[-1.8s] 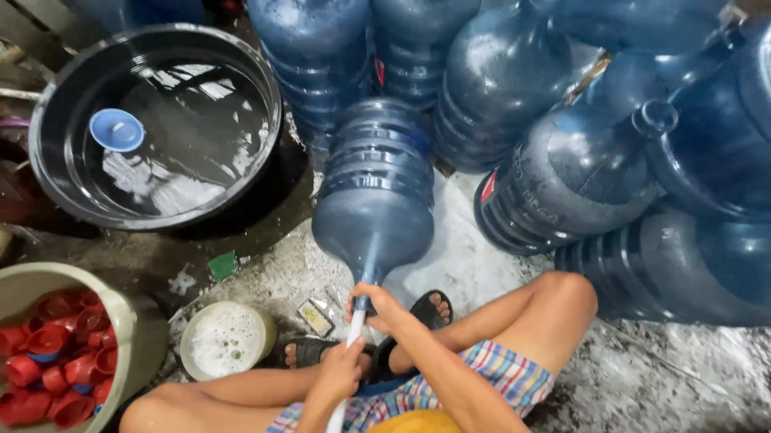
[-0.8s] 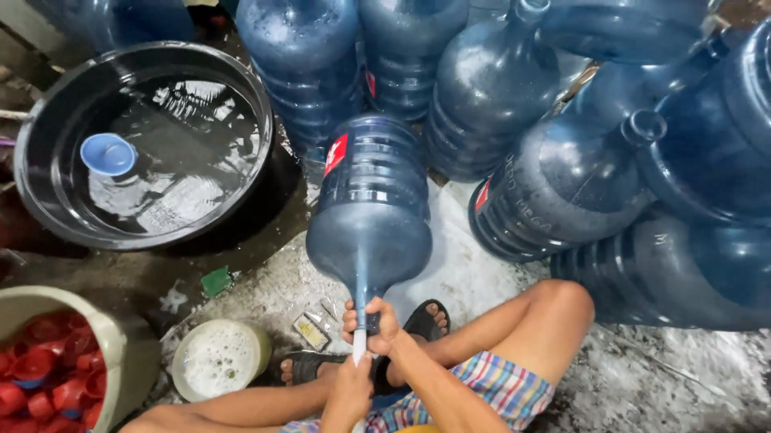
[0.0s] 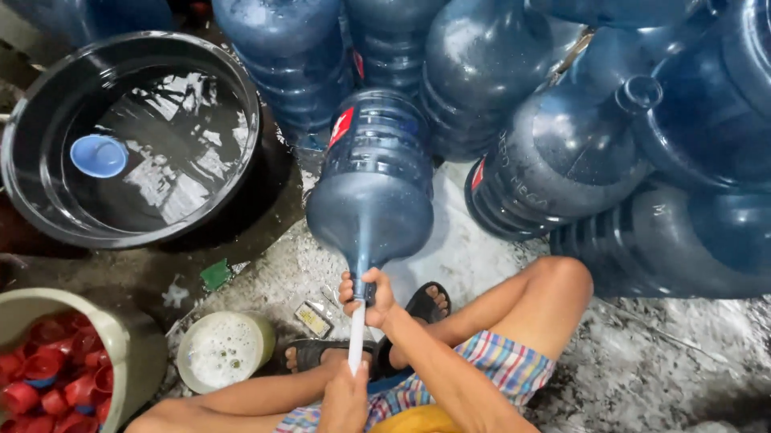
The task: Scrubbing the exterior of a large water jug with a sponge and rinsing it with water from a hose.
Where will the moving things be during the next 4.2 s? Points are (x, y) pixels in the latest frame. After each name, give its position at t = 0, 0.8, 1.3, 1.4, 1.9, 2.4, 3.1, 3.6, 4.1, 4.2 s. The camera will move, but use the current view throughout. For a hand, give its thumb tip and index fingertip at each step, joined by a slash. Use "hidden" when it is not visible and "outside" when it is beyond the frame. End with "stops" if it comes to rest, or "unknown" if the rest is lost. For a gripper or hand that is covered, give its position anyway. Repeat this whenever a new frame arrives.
long white-handled scrub brush: (358, 319) (363, 326) (359, 334) (364, 329) (358, 327) (356, 329) (350, 331) (362, 320) (356, 321) (354, 323)
left hand: (361, 371)/(362, 375) (367, 374)/(365, 372) (347, 356)/(353, 385) (353, 371)/(366, 386) (356, 379)/(365, 391) (351, 377)/(358, 402) (354, 424)/(354, 403) (353, 329)/(366, 345) (349, 349)/(357, 372) (348, 360)/(354, 376)
right hand: (368, 281)/(353, 277) (353, 284)/(352, 286) (354, 296)/(350, 287) (354, 294)/(349, 287) (353, 290)/(349, 284) (352, 283)/(347, 278) (350, 272)/(346, 271) (353, 278)/(349, 279) stops

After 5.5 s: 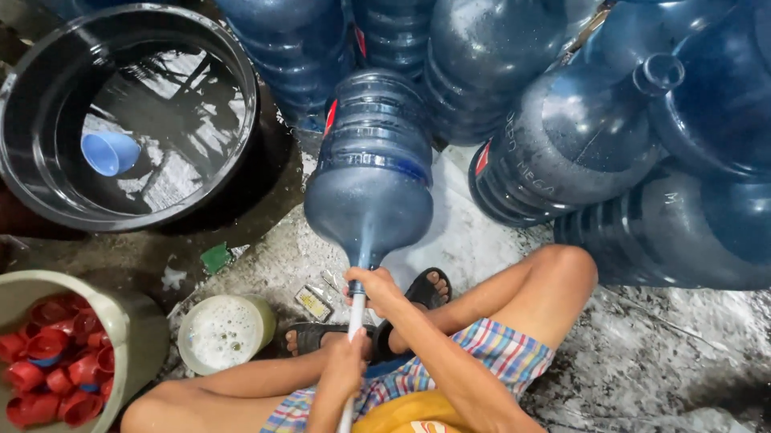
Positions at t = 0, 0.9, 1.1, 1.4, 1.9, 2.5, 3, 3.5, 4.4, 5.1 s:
blue water jug with red Vit label: (371, 166) (370, 171) (373, 176) (371, 174) (369, 168) (375, 159) (377, 161) (366, 153) (369, 146) (369, 145)
left hand: (356, 331)/(362, 356) (349, 336)/(357, 362) (349, 336)/(357, 359) (352, 336)/(360, 358) (348, 347)/(354, 376) (346, 364)/(352, 392) (354, 346)/(357, 359) (343, 368)/(350, 392) (349, 346)/(355, 368) (350, 344)/(358, 361)
right hand: (349, 273)/(348, 279) (352, 276)/(349, 281) (352, 275)/(352, 276) (349, 274)/(349, 280) (351, 276)/(348, 272) (354, 263)/(352, 267) (354, 264)/(351, 268) (349, 249)/(344, 250) (356, 249)/(357, 252) (358, 240)/(351, 240)

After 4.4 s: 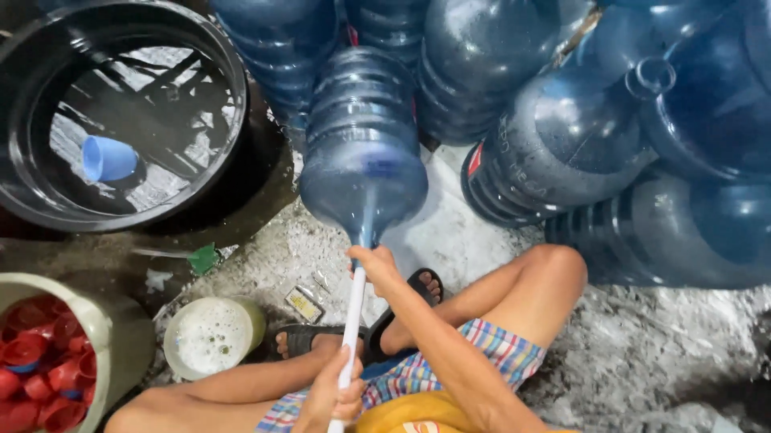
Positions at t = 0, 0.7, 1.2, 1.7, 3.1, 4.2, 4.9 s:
blue water jug with red Vit label: (363, 143) (362, 142) (359, 143) (365, 143) (365, 153) (367, 165) (360, 156)
left hand: (344, 346)/(351, 369) (345, 344)/(353, 362) (336, 344)/(345, 371) (349, 341)/(351, 359) (356, 318)/(359, 344) (351, 326)/(351, 314) (350, 359)/(348, 355)
right hand: (350, 248)/(352, 251) (353, 239)/(345, 238) (342, 250)/(340, 255) (347, 250)/(347, 253) (353, 260)/(349, 263) (343, 278)/(339, 280) (339, 263)/(337, 263)

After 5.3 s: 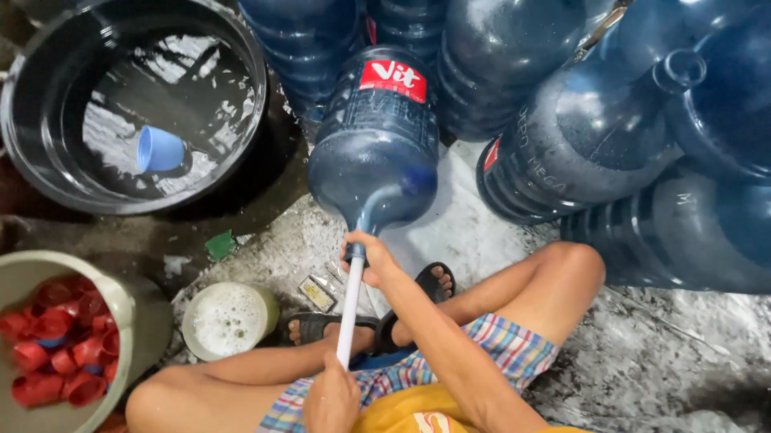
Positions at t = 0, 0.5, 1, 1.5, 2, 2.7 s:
blue water jug with red Vit label: (377, 140) (379, 145) (380, 146) (384, 176) (385, 188) (383, 183)
long white-handled scrub brush: (349, 313) (347, 309) (350, 321) (352, 317) (343, 328) (353, 347)
left hand: (351, 382)/(345, 368) (353, 383)/(356, 367) (353, 410)/(345, 396) (358, 328)/(348, 314) (350, 328)/(342, 329) (359, 334)/(360, 347)
right hand: (352, 239)/(349, 241) (354, 246)/(350, 248) (354, 244)/(352, 248) (349, 283)/(348, 288) (346, 300)/(344, 302) (350, 300)/(362, 291)

